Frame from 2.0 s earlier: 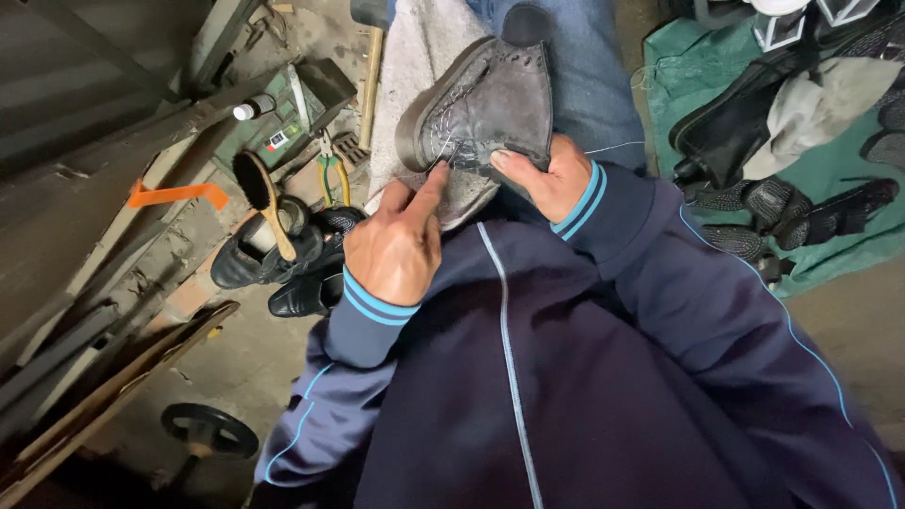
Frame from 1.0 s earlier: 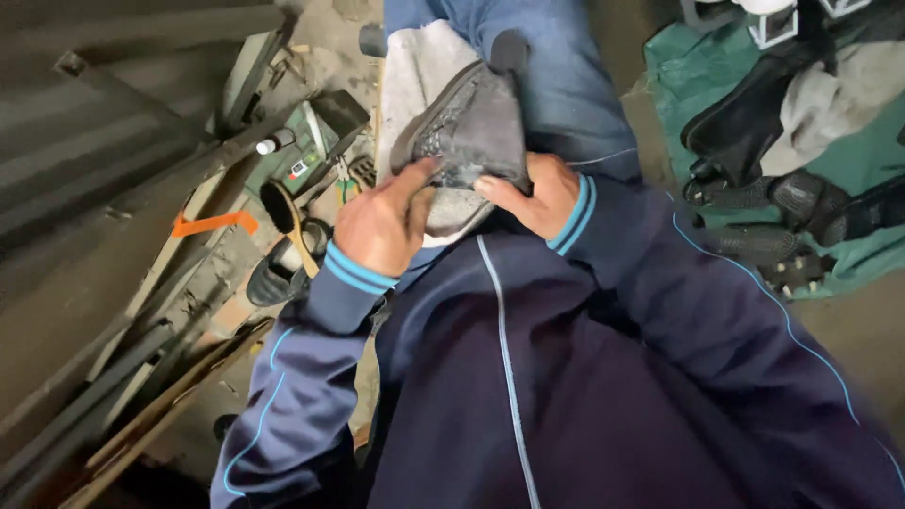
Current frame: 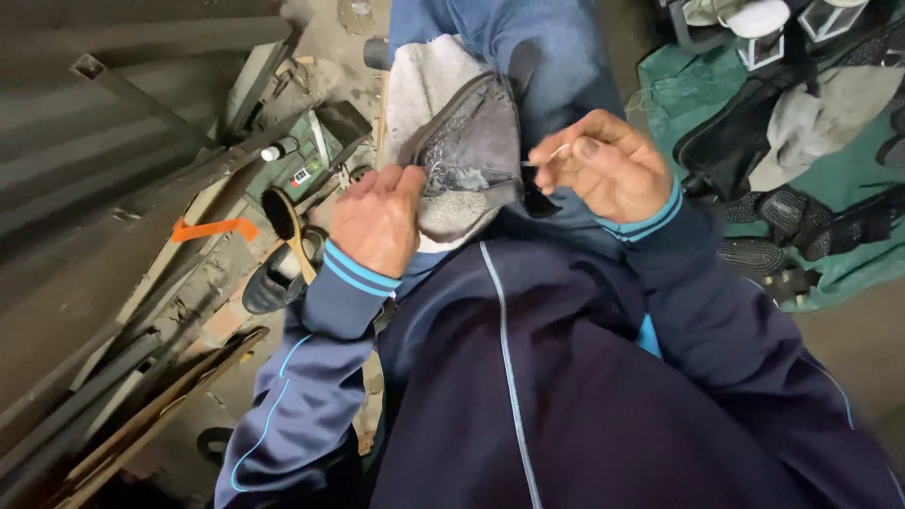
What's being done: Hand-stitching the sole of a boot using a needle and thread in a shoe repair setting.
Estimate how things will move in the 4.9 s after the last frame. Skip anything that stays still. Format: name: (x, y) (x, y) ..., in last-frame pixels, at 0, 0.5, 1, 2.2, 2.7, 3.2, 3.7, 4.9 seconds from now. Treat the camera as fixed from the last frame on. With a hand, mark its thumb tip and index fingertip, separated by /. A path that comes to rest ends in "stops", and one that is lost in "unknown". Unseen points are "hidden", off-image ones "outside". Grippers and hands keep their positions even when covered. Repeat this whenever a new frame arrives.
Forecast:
dark grey leather boot: (470, 139) (487, 139) (490, 139) (483, 132) (497, 133) (497, 132) (493, 135) (488, 137)
stitching awl needle: hidden hidden hidden (393, 191) (455, 173) (430, 207) (378, 228) (188, 350)
white thread: (544, 158) (620, 154) (625, 152) (430, 155) (457, 160) (451, 168) (433, 180) (316, 262)
left hand: (409, 184)/(417, 191) (438, 179)/(437, 191) (440, 177)/(441, 188) (397, 199)/(386, 223) (443, 174)/(451, 146) (442, 215)/(454, 217) (416, 207)/(403, 225) (175, 349)/(188, 373)
right hand: (584, 144)/(569, 148) (487, 164)/(499, 163) (483, 167)/(493, 160) (638, 128)/(637, 113) (555, 149)/(539, 153) (548, 153)/(571, 183) (540, 181)/(543, 169) (683, 110)/(699, 121)

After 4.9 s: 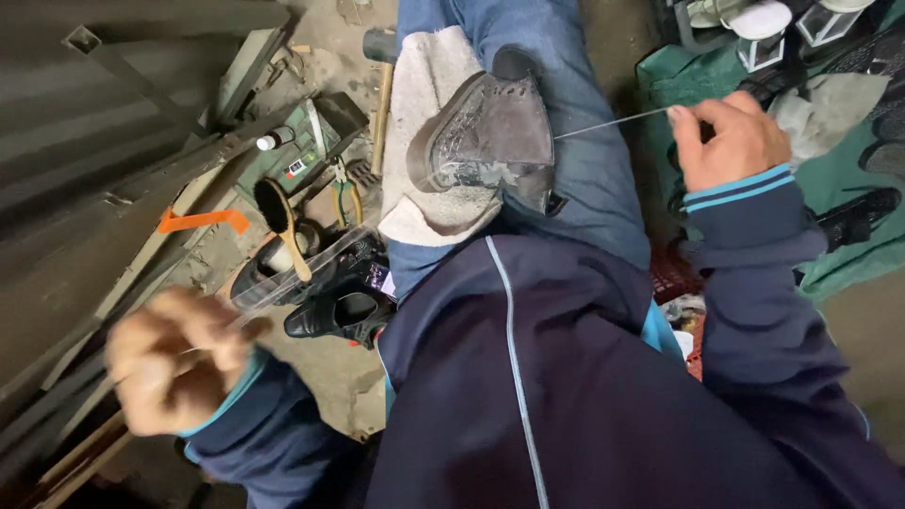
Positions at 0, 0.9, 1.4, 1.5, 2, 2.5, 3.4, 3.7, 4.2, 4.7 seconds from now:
dark grey leather boot: (486, 136) (497, 133) (488, 128) (488, 128) (488, 128) (513, 140) (530, 238) (546, 244) (566, 239) (562, 204)
stitching awl needle: (184, 353) (430, 182) (454, 192) (454, 191) (454, 189) (456, 191) (450, 352) (464, 383) (498, 385) (466, 364)
white thread: (318, 262) (459, 163) (474, 166) (471, 163) (466, 163) (477, 167) (486, 233) (505, 244) (532, 243) (498, 241)
left hand: (171, 352)/(183, 377) (433, 191)/(414, 129) (458, 198)/(479, 179) (453, 198)/(474, 184) (449, 186)/(470, 181) (443, 207)/(455, 194) (461, 326)/(474, 314) (476, 352)/(494, 339) (498, 361)/(522, 339) (462, 351)/(480, 328)
right hand: (680, 112)/(694, 123) (580, 156)/(581, 163) (673, 111)/(647, 145) (653, 117)/(636, 153) (618, 174)/(610, 212) (542, 213)/(597, 157) (615, 210)/(588, 225) (643, 208)/(601, 218) (695, 193)/(627, 199) (651, 169)/(595, 163)

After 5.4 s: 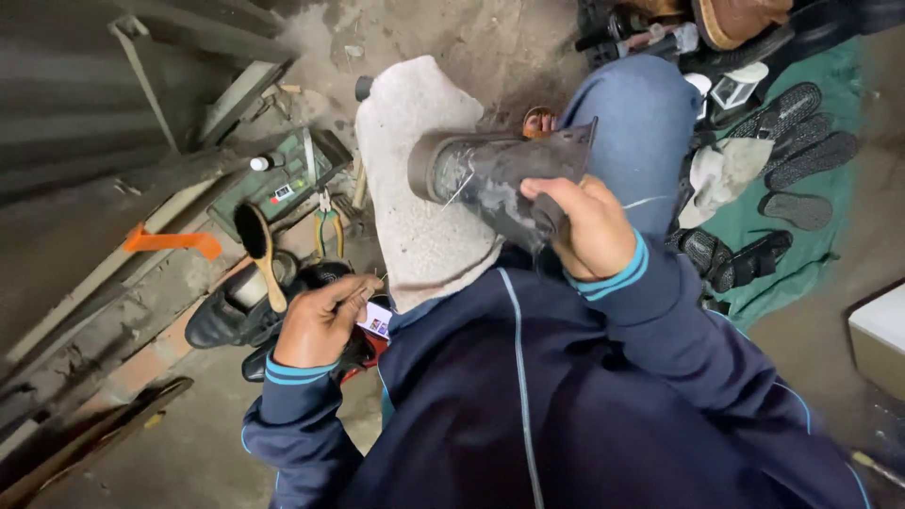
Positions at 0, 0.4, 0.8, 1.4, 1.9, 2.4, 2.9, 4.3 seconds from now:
dark grey leather boot: (502, 177) (522, 151) (538, 150) (544, 153) (541, 160) (533, 165) (526, 177) (512, 176)
stitching awl needle: (361, 308) (338, 241) (464, 203) (505, 189) (501, 195) (509, 192) hidden hidden
white thread: (458, 189) (482, 197) (482, 197) (482, 197) (482, 197) (482, 197) (482, 197) (472, 188)
left hand: (366, 296)/(378, 286) (354, 248)/(340, 229) (442, 246)/(458, 217) (479, 221)/(501, 198) (473, 228)/(497, 205) (482, 230)/(509, 200) (478, 228)/(501, 201) (443, 202)/(460, 201)
right hand: (541, 187)/(525, 181) (517, 236)/(520, 187) (542, 183)/(535, 179) (546, 186)/(540, 176) (539, 189)/(528, 195) (540, 193)/(525, 193) (528, 192)/(533, 233) (553, 212)/(560, 223)

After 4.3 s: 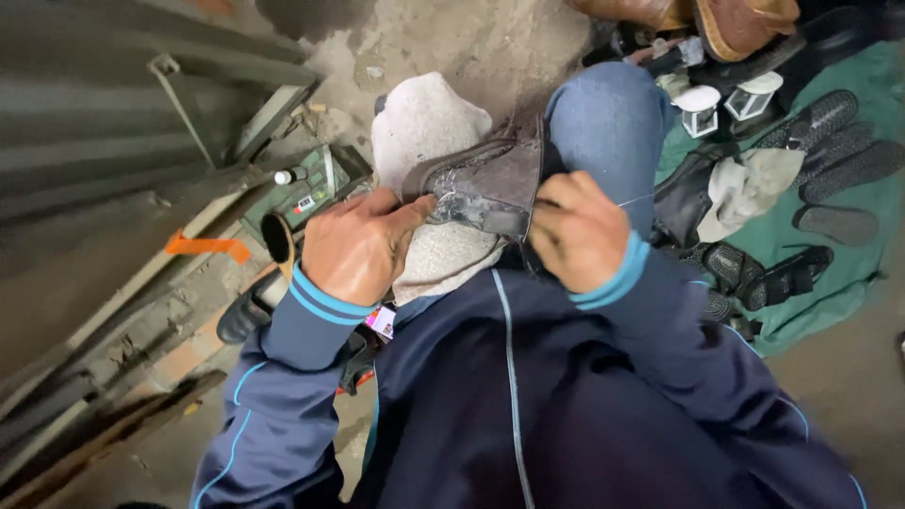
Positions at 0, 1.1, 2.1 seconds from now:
dark grey leather boot: (481, 184) (493, 196) (499, 202)
white thread: (447, 195) (624, 215) (627, 226)
left hand: (411, 211)/(431, 210) (431, 216)/(447, 213) (427, 229)/(452, 201)
right hand: (527, 219)/(534, 230) (506, 210)/(506, 197) (513, 233)/(510, 211)

